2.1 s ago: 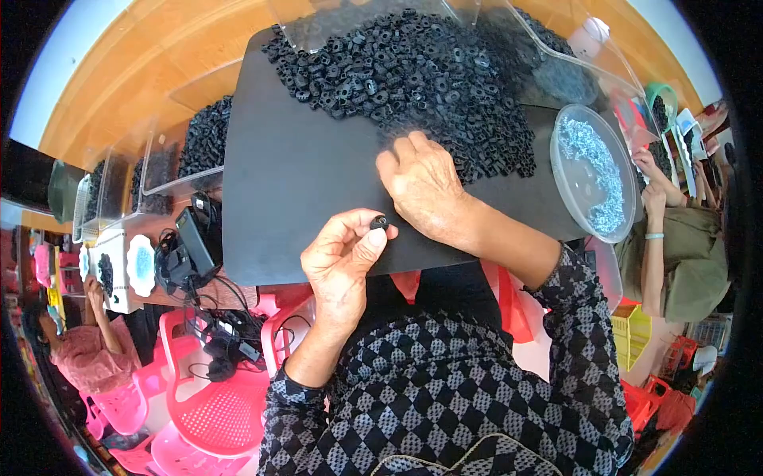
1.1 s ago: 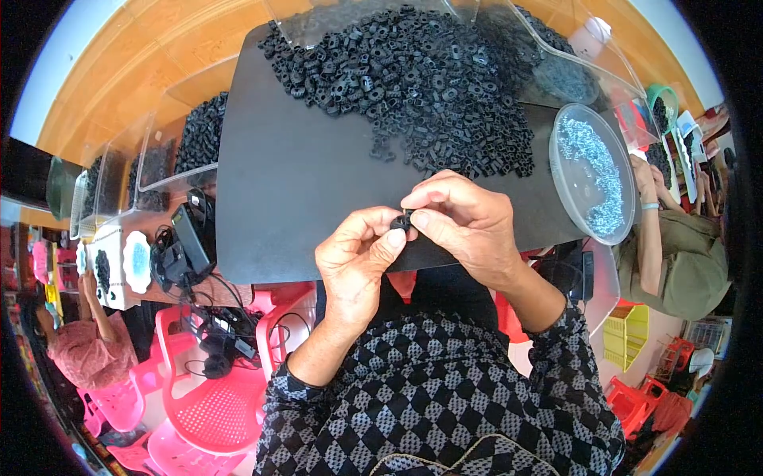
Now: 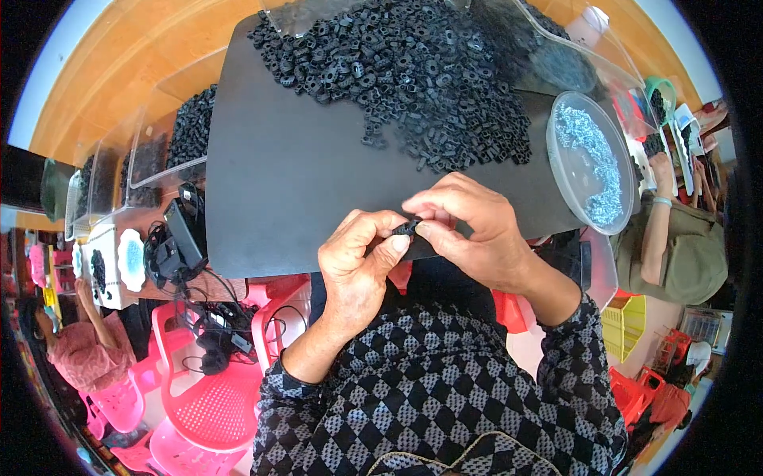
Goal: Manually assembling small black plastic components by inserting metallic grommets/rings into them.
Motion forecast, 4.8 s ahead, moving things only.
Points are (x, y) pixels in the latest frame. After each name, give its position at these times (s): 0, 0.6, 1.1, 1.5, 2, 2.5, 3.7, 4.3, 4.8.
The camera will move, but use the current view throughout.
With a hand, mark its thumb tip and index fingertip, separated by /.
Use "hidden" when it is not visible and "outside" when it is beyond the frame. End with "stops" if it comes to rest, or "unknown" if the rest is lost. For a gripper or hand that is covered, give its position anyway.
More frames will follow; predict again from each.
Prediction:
small black plastic plunger: (414, 223) (420, 230) (416, 229) (414, 235) (416, 236) (426, 222) (411, 235) (412, 231) (409, 240)
left hand: (408, 235)/(402, 226) (415, 243)/(408, 231) (414, 243)/(407, 225) (410, 242)/(404, 227) (400, 243)/(406, 227) (406, 237)/(401, 215) (408, 239)/(401, 226) (404, 240)/(402, 224) (396, 248)/(398, 232)
right hand: (425, 224)/(421, 207) (436, 232)/(433, 221) (431, 246)/(444, 233) (427, 254)/(437, 242) (429, 251)/(434, 242) (441, 235)/(432, 224) (420, 252)/(431, 245) (425, 249)/(432, 239) (419, 257)/(429, 248)

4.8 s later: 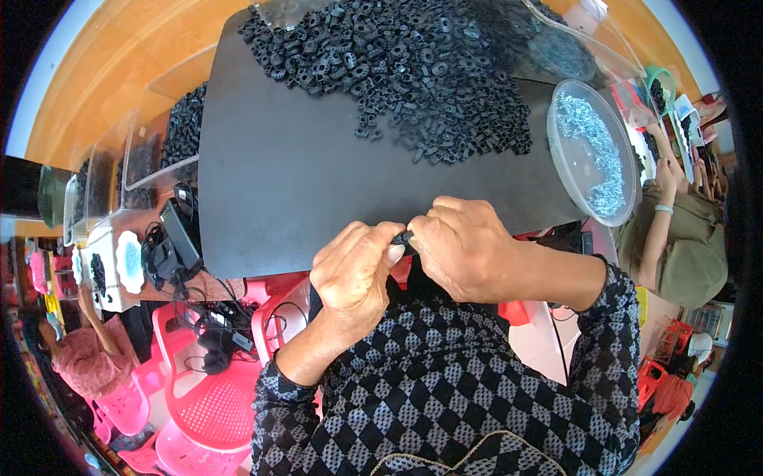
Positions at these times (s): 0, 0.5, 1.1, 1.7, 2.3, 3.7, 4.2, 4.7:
black plastic cord-lock housing: (399, 239) (402, 232) (396, 221) (402, 225) (411, 232) (411, 246) (412, 239) (413, 232)
left hand: (394, 244)/(396, 227) (403, 234)/(398, 221) (396, 229)/(396, 214) (400, 232)/(402, 221) (416, 237)/(418, 226) (394, 231)/(409, 230) (392, 225)/(408, 231) (404, 235)/(414, 222)
right hand: (419, 253)/(428, 244) (425, 246)/(427, 236) (420, 239)/(423, 221) (413, 248)/(425, 230) (412, 251)/(433, 232) (411, 254)/(417, 228) (409, 252)/(424, 228) (420, 246)/(424, 218)

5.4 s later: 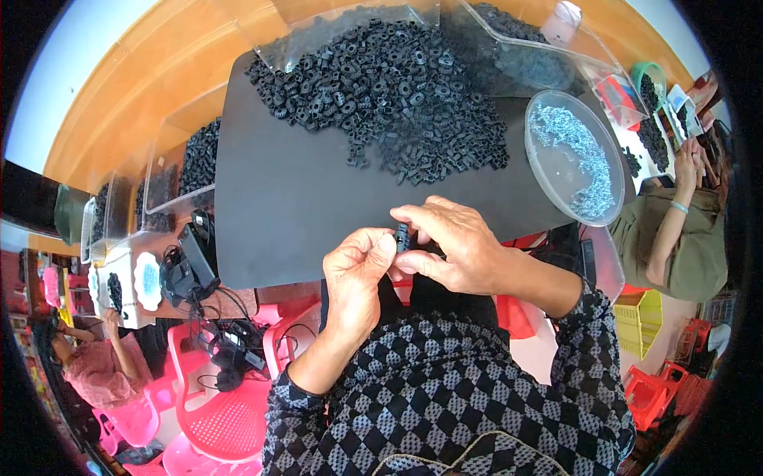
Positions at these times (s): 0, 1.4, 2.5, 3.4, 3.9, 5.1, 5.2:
pile of black plastic parts: (396, 93) (396, 93) (391, 95) (399, 96) (402, 95) (387, 109) (387, 109)
left hand: (389, 237)/(400, 239) (284, 180)/(286, 171) (325, 103)/(302, 84) (304, 84)/(302, 77) (320, 85)/(312, 74) (254, 93)/(246, 88) (252, 95)/(245, 89)
right hand: (406, 261)/(401, 216) (539, 18)/(546, 1) (525, 101)/(518, 85) (520, 130)/(512, 118) (494, 135)/(488, 124) (495, 143)/(484, 128) (493, 143)/(483, 127)

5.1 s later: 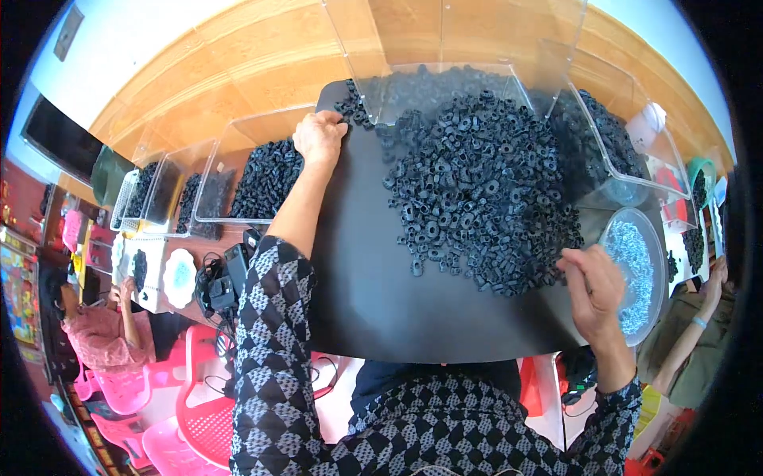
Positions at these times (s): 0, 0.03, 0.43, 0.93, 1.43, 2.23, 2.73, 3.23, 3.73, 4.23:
small black plastic piece: (342, 120) (344, 122) (339, 138) (340, 136) (347, 156) (338, 96) hidden hidden hidden hidden
left hand: (344, 128)/(335, 119) (341, 129)/(334, 121) (338, 140)/(339, 135) (336, 136)/(345, 135) (348, 167)/(345, 148) (339, 102)/(335, 95) (347, 104)/(349, 90) (354, 130)/(361, 113) (347, 146)/(356, 125) (350, 150)/(361, 132)
right hand: (572, 263)/(571, 252) (571, 263)/(569, 251) (559, 268)/(559, 258) (561, 268)/(561, 259) (557, 269)/(556, 260) (554, 271)/(551, 263) (546, 267)/(541, 257) (542, 270)/(538, 261) (538, 269)/(534, 260) unknown

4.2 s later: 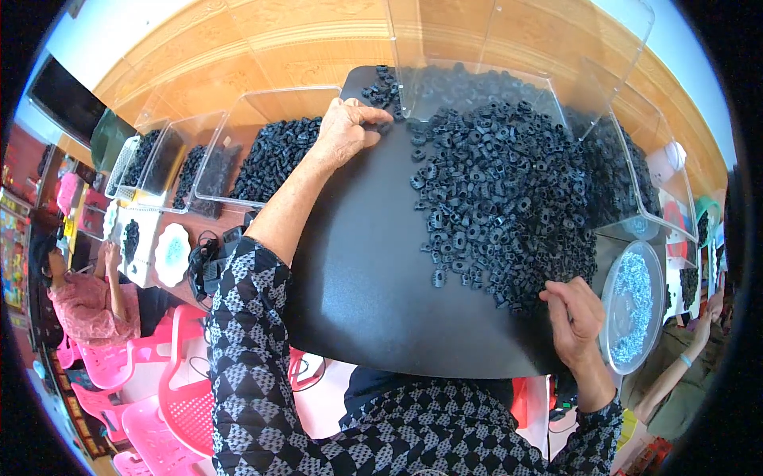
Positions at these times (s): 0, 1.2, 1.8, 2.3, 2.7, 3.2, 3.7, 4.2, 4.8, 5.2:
oval black plastic piece: (383, 126) (378, 150) (384, 169) (402, 219) stops
left hand: (371, 140)/(385, 123) (377, 133)/(384, 139) (385, 155)/(382, 160) (378, 135)/(382, 124) (379, 124)/(396, 118) (379, 115)/(388, 103) (373, 114)/(383, 104) (383, 116)/(385, 99) (370, 124)/(379, 114) (434, 169)/(413, 133)

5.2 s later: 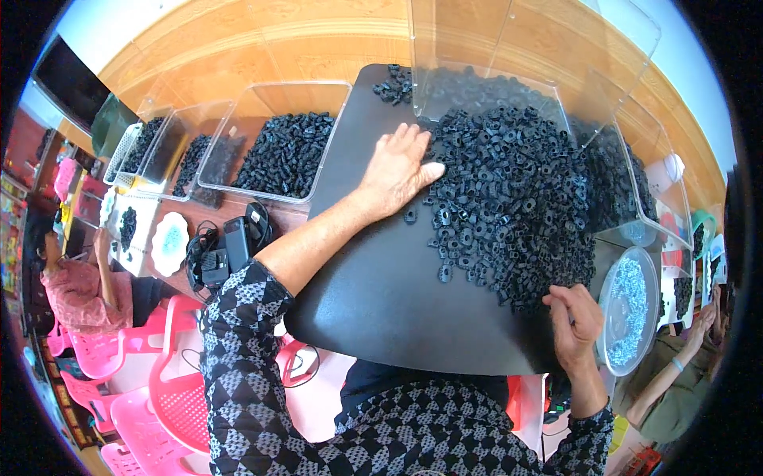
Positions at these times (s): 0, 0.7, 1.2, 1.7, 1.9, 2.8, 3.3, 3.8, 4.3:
black plastic cord-lock housing: (445, 274) (445, 274) (445, 274) (445, 274) (445, 274) (484, 329) (495, 340) stops
left hand: (443, 169)/(424, 134) (489, 181)/(456, 140) (461, 140)/(432, 113) (461, 141)/(436, 119) (426, 223)/(428, 199) (487, 337)/(483, 316) (491, 346)/(490, 330) stops
right hand: (556, 296)/(555, 288) (558, 306)/(559, 298) (562, 313)/(563, 304) (555, 316)/(559, 307) (554, 316)/(558, 307) (511, 333)/(518, 322) (509, 344)/(518, 336) (624, 305)/(625, 300) (597, 294)/(600, 288)

